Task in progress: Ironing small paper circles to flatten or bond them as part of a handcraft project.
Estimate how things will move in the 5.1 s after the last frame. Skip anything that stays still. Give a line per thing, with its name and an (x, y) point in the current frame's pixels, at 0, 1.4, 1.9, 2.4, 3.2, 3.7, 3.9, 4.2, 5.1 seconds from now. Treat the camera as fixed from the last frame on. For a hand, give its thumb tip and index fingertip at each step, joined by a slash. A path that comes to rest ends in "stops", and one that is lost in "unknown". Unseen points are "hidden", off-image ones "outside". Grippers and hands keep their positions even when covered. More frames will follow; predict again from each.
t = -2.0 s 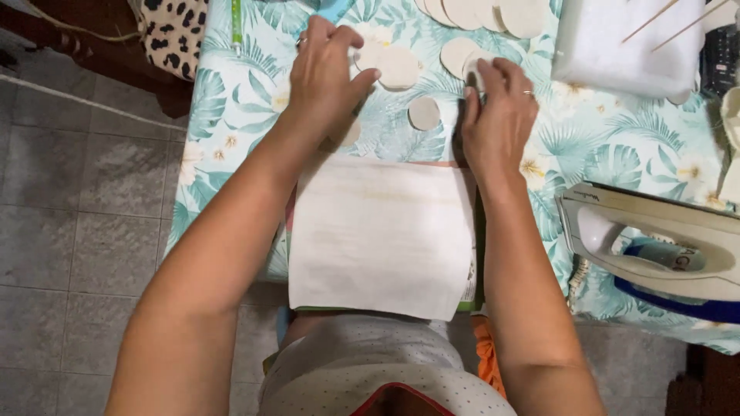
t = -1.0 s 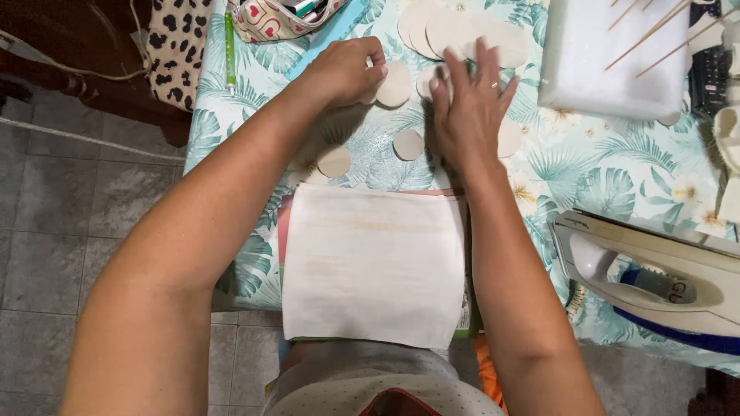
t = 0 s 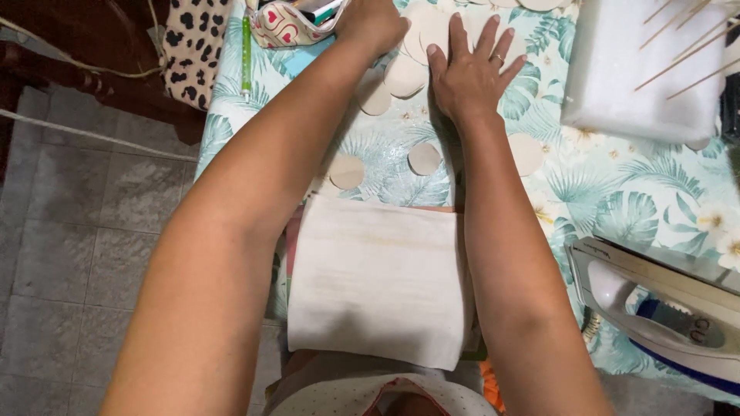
white clothes iron: (659, 306) (659, 306) (659, 306) (484, 276) (420, 278) (416, 291) (425, 299) (422, 303) (444, 301)
small cream paper circle: (375, 98) (386, 260) (377, 264) stops
left hand: (406, 19)/(386, 8) (381, 271)/(376, 247) (349, 255)/(344, 243) (283, 240)/(280, 228) (288, 236)/(288, 221) (299, 230)/(299, 217) (300, 231)/(303, 218) (301, 233)/(304, 219) (313, 242)/(319, 236)
right hand: (434, 46)/(459, 17) (608, 377)/(648, 405) (662, 339)/(672, 330) (501, 271)/(527, 265) (409, 276)/(449, 263) (407, 300)/(435, 277) (406, 298)/(437, 282) (405, 299)/(436, 283) (431, 291)/(478, 289)

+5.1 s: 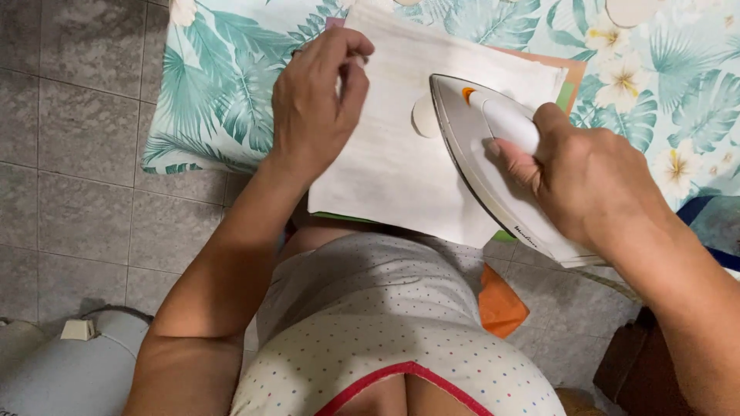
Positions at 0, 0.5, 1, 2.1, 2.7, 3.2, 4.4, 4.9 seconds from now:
white clothes iron: (509, 162) (528, 154) (534, 161) (504, 153) (565, 160) (555, 165) (470, 145) (434, 127)
small cream paper circle: (428, 116) (433, 114) (422, 151) (420, 154) outside outside hidden hidden
small cream paper circle: outside outside outside outside outside outside (376, 109) hidden
left hand: (356, 64)/(365, 56) (430, 131)/(411, 101) (409, 157)/(422, 124) (416, 168)/(414, 145) outside outside (345, 79)/(338, 51) (364, 73)/(366, 52)
right hand: (494, 150)/(549, 153) (523, 136)/(575, 156) (531, 150)/(585, 173) (492, 144)/(535, 150) (580, 167)/(598, 192) (560, 169)/(594, 183) (455, 151)/(491, 133) (419, 124)/(471, 119)

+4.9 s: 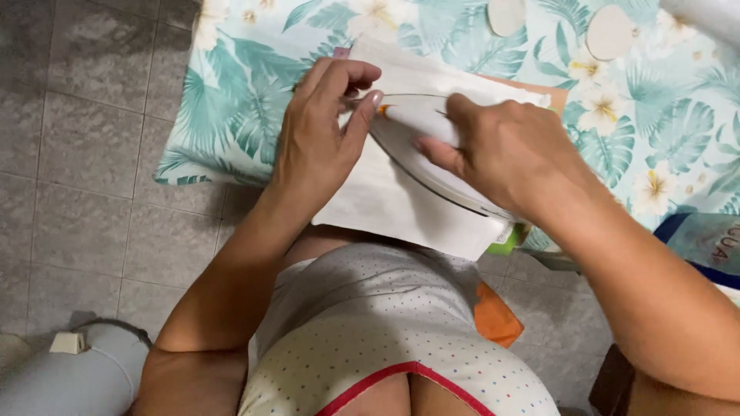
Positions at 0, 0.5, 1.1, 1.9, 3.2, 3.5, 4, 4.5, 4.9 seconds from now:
white clothes iron: (434, 144) (426, 144) (426, 141) (434, 147) (451, 156) stops
left hand: (373, 96)/(375, 78) (475, 8)/outside outside outside (516, 18)/outside (546, 28)/outside outside outside outside
right hand: (421, 142)/(468, 138) (398, 140)/(439, 135) (395, 137)/(436, 134) (394, 144)/(436, 132) (554, 22)/outside (555, 17)/(546, 17) outside/(564, 4) (533, 8)/(529, 26) outside/(522, 10)

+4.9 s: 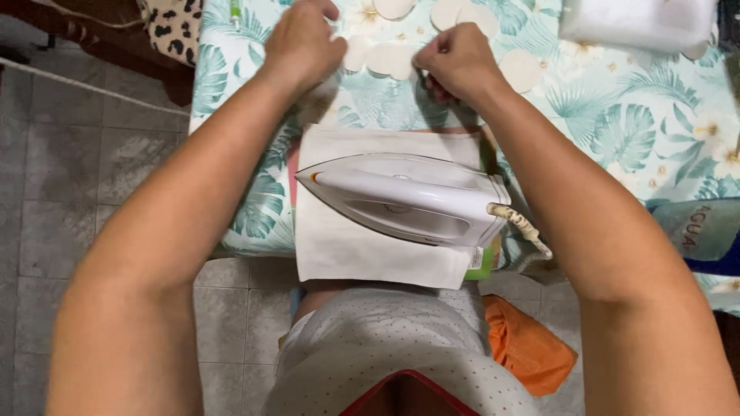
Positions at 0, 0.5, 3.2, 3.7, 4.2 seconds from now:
blue spray bottle: (700, 233) (700, 233) (700, 233) (700, 233) (660, 352)
small cream paper circle: hidden hidden (385, 187) (345, 181) (341, 183)
left hand: (337, 42)/(337, 19) (344, 57)/(359, 27) (378, 186)/(378, 184) (340, 178)/(330, 164) (249, 166)/(253, 155)
right hand: (421, 59)/(427, 74) (583, 33)/(585, 39) (664, 268)/(702, 282) unknown

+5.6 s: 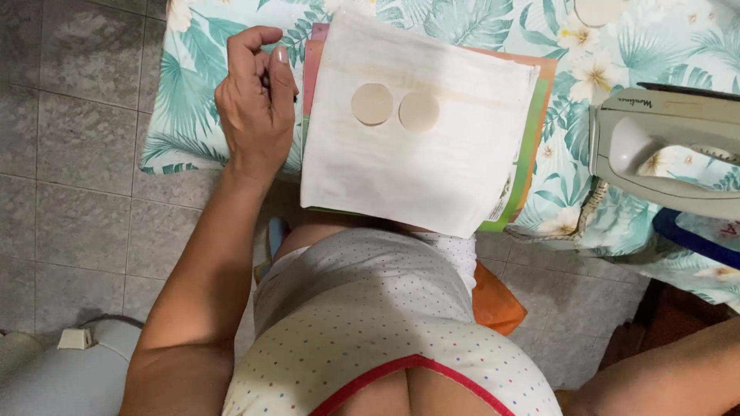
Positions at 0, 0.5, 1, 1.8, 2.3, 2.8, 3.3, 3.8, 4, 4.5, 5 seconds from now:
white clothes iron: (671, 148) (671, 148) (598, 109) (421, 130) (422, 136) (456, 159) (469, 166) (446, 130) (444, 116) (448, 115) (444, 174)
left hand: (280, 54)/(276, 36) (271, 58)/(269, 41) (261, 58)/(251, 39) (264, 64)/(262, 45) (306, 78)/(318, 58) (306, 68)/(320, 62) (300, 73)/(318, 58) (343, 28)/(322, 40) (344, 12)/(330, 25) (309, 43)/(292, 34) (320, 79)/(309, 57)

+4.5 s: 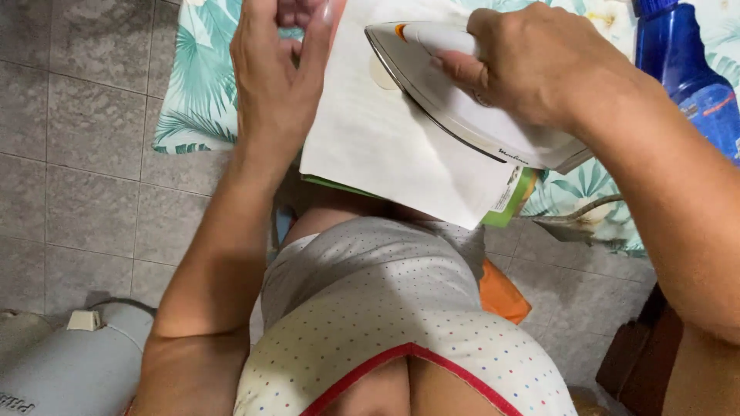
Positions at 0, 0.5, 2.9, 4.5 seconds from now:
white clothes iron: (468, 92) (460, 154) (715, 106) (715, 106)
blue spray bottle: (688, 81) (688, 81) hidden outside
small cream paper circle: (384, 72) (384, 72) (453, 34) outside
small cream paper circle: (433, 85) (433, 85) (433, 85) (475, 56)
left hand: (331, 7)/outside (341, 46)/(330, 24) (451, 19)/(469, 7) (466, 55)/(471, 57)
right hand: (436, 58)/(498, 65) (442, 164)/(483, 150) unknown

